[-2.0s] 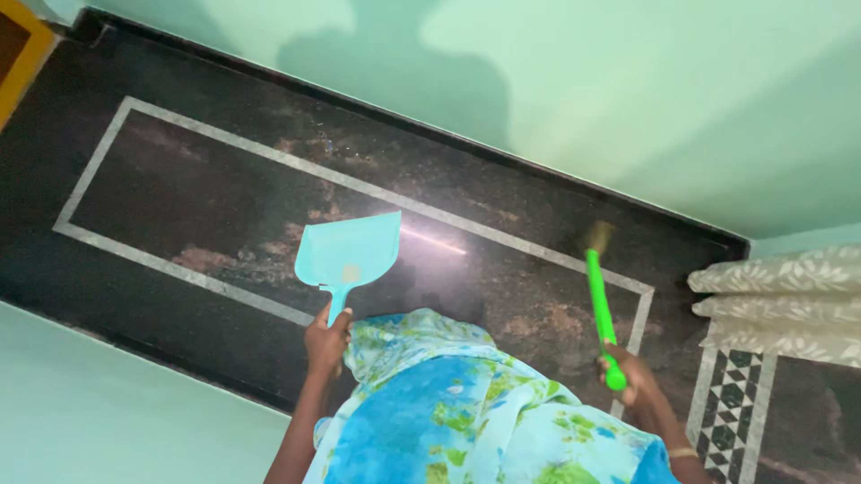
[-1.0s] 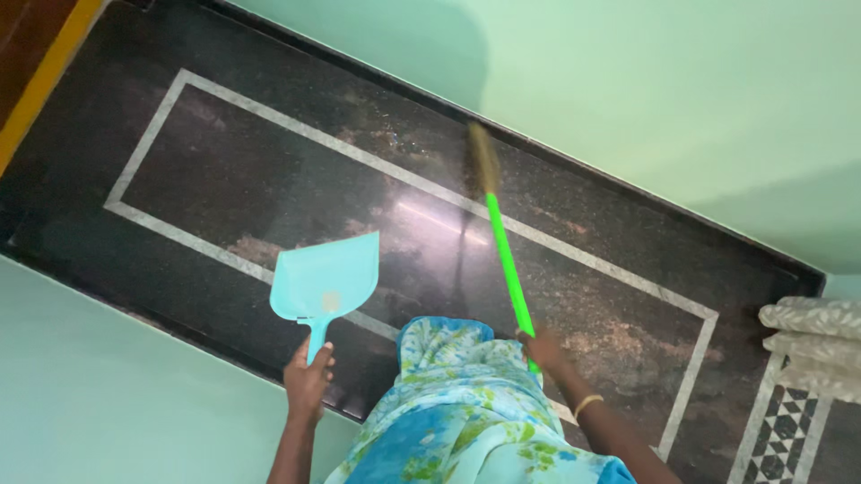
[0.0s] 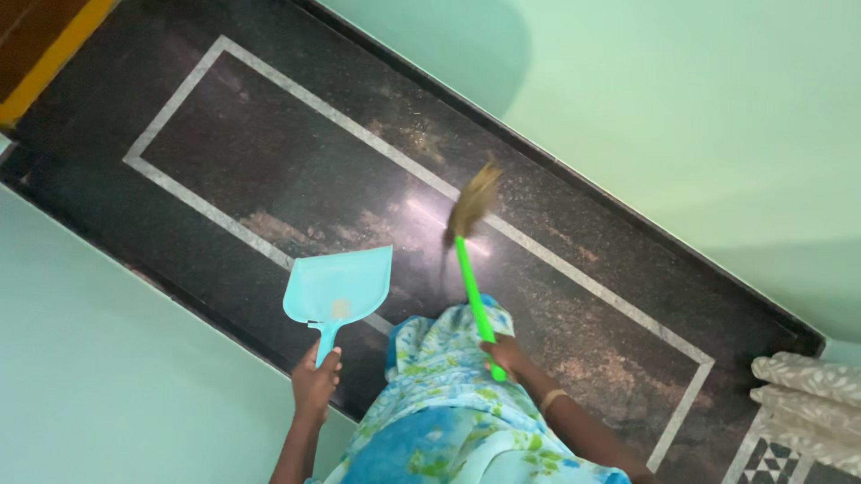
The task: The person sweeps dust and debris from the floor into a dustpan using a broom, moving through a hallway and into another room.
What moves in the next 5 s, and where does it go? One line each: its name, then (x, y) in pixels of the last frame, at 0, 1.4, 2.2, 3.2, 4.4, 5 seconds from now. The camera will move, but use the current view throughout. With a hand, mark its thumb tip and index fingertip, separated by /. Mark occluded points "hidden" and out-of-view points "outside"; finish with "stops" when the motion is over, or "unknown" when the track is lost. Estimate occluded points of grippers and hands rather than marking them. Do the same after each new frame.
light blue plastic dustpan: (338, 289) (370, 279) (362, 300) (299, 330) (219, 372) (147, 309)
grass broom with green handle: (468, 272) (478, 213) (461, 183) (399, 251) (360, 310) (327, 175)
left hand: (337, 349)/(331, 334) (386, 337)/(374, 329) (384, 359)/(376, 353) (331, 388)/(323, 379) (261, 421)/(256, 409) (195, 352)/(190, 347)
right hand: (480, 343)/(480, 344) (574, 299)/(569, 276) (526, 249)/(525, 227) (522, 322)/(516, 296) (442, 294)/(442, 287) (434, 232)/(439, 216)

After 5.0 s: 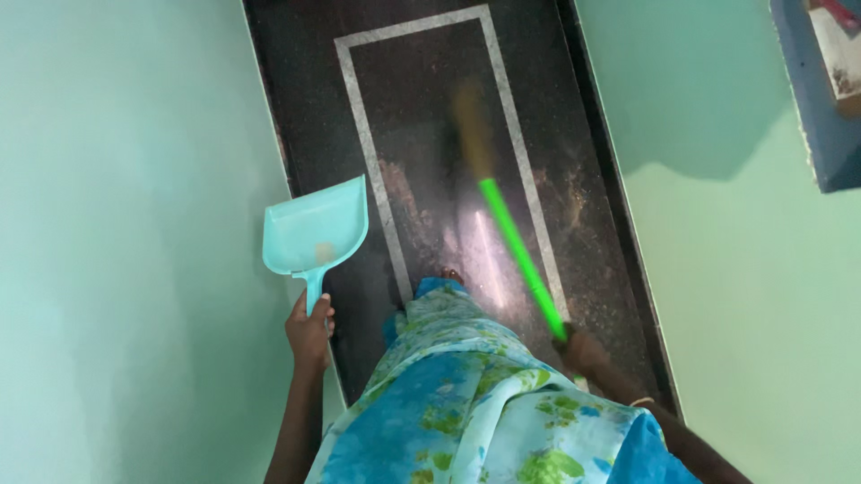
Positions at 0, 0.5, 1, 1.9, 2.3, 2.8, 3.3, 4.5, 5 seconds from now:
light blue plastic dustpan: (316, 234) (315, 198) (284, 109) (257, 50) (241, 51) (252, 33) (253, 10) (299, 10) outside
grass broom with green handle: (502, 218) (443, 206) (485, 157) (510, 137) (331, 92) (466, 47) (333, 10) outside (519, 121)
left hand: (326, 298)/(321, 285) (323, 262)/(317, 251) (286, 172)/(283, 164) (252, 110)/(251, 101) (237, 109)/(239, 102) (246, 88)/(250, 89) (252, 59)/(249, 62) (270, 51)/(269, 52) outside
right hand: (551, 337)/(561, 325) (514, 279)/(523, 274) (506, 265)/(519, 261) (487, 175)/(489, 193) (392, 173)/(404, 167) (464, 113)/(472, 124) (393, 98)/(401, 92) (486, 18)/(489, 35) (464, 172)/(475, 171)

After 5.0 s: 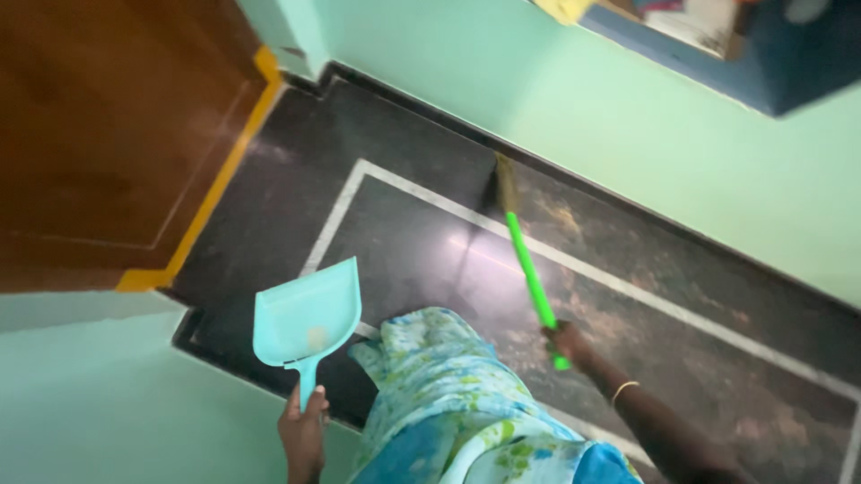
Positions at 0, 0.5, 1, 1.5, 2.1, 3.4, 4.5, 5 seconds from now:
light blue plastic dustpan: (308, 319) (340, 301) (378, 306) (428, 284) (475, 269) (527, 261) (398, 269) (362, 265)
grass broom with green handle: (526, 262) (516, 278) (548, 315) (609, 359) (622, 338) (680, 353) (453, 199) (527, 192)
left hand: (320, 392)/(314, 382) (335, 376)/(329, 359) (365, 372)/(361, 359) (408, 351)/(401, 334) (454, 331)/(446, 315) (507, 315)/(499, 296) (396, 329)/(389, 319) (356, 321)/(351, 316)
right hand: (539, 343)/(540, 329) (533, 349)/(541, 352) (572, 406)/(578, 403) (582, 417)/(576, 428) (624, 450)/(628, 442) (662, 401)/(661, 415) (516, 294)/(508, 282) (559, 268)/(559, 278)

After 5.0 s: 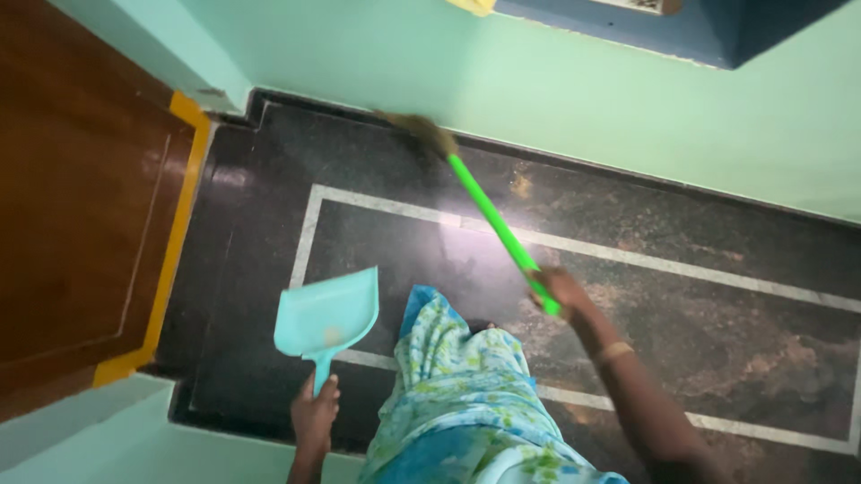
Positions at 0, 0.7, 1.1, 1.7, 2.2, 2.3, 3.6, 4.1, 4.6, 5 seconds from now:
light blue plastic dustpan: (327, 317) (427, 261) (361, 318) (308, 336) (7, 369) outside hidden hidden hidden (263, 296)
grass broom with green handle: (482, 202) (702, 330) (646, 240) (494, 291) (406, 301) (384, 296) (238, 292) (380, 273) (442, 311) (501, 307)
left hand: (332, 379)/(327, 372) (412, 323)/(405, 309) (350, 392)/(345, 389) (286, 421)/(286, 417) (22, 473)/(6, 462) outside unknown
right hand: (530, 276)/(532, 286) (693, 404)/(681, 414) (639, 281)/(628, 283) (537, 397)/(535, 395) (457, 381)/(459, 375) (440, 366)/(443, 360) (309, 357)/(316, 339) (389, 350)/(396, 347) (472, 400)/(478, 393) (511, 389)/(513, 388)

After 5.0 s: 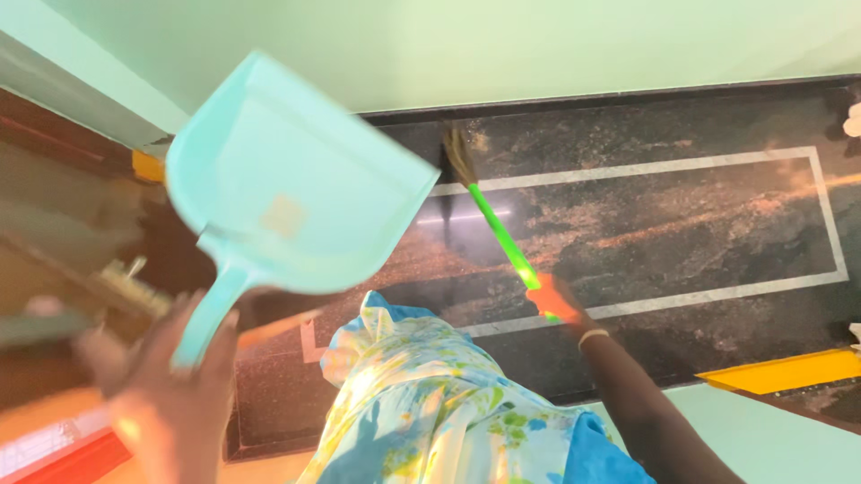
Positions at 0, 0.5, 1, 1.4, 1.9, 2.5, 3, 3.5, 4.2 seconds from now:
light blue plastic dustpan: (289, 191) (398, 76) (434, 184) (395, 290) (372, 296) (329, 306) (211, 369) (139, 397) (8, 386)
grass broom with green handle: (495, 225) (498, 251) (488, 252) (501, 237) (474, 233) (459, 275) (364, 318) (184, 326) (80, 300)
brown wooden door: (81, 255) (151, 149) (156, 122) (174, 102) (214, 104) (280, 111) (360, 38) stops
left hand: (224, 316)/(188, 296) (336, 153)/(330, 129) (366, 249)/(358, 234) (341, 345)/(336, 332) (319, 354)/(312, 339) (279, 371)/(275, 359) (200, 448)/(193, 443) (162, 465)/(162, 468) (47, 425)/(68, 431)
right hand: (528, 291)/(530, 291) (542, 327)/(542, 323) (488, 285)/(492, 293) (510, 311)/(515, 313) (476, 307)/(479, 311) (456, 333)/(459, 339) (398, 330)/(406, 349) (265, 317)/(278, 322) (111, 246)/(96, 246)

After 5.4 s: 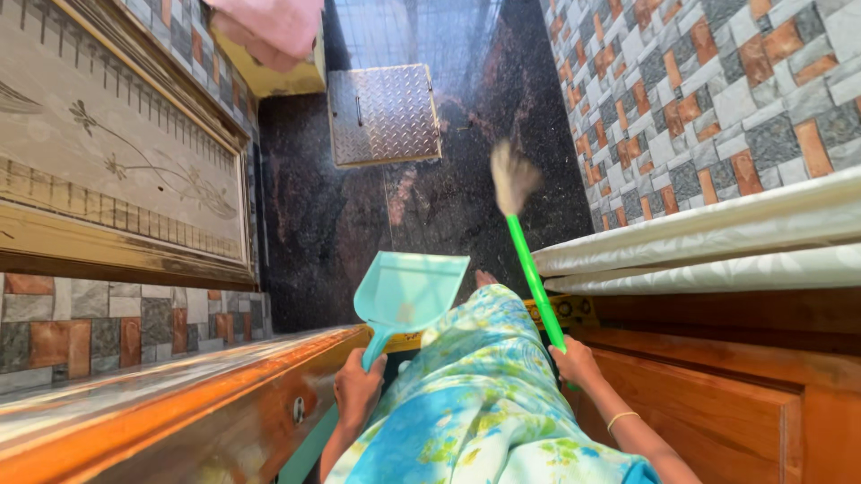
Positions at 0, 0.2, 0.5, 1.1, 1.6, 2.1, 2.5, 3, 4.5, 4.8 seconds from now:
light blue plastic dustpan: (406, 293) (398, 277) (372, 253) (371, 170) (335, 132) (244, 98) (220, 95) (278, 117) (461, 119) (472, 119)
grass broom with green handle: (527, 262) (461, 241) (468, 216) (489, 154) (535, 85) (399, 96) (366, 38) outside (348, 18) (431, 54)
left hand: (382, 359)/(372, 358) (379, 339)/(370, 341) (367, 311)/(361, 321) (370, 218)/(364, 230) (344, 174)/(340, 185) (274, 129)/(275, 140) (267, 121)/(271, 132) (333, 114)/(341, 122) (500, 85)/(507, 93) (510, 83)/(517, 92)
right hand: (547, 349)/(554, 347) (527, 327)/(531, 322) (529, 279)/(537, 280) (573, 217)/(579, 211) (562, 138)/(573, 152) (503, 80)/(501, 87) (451, 34)/(446, 32) outside outside outside

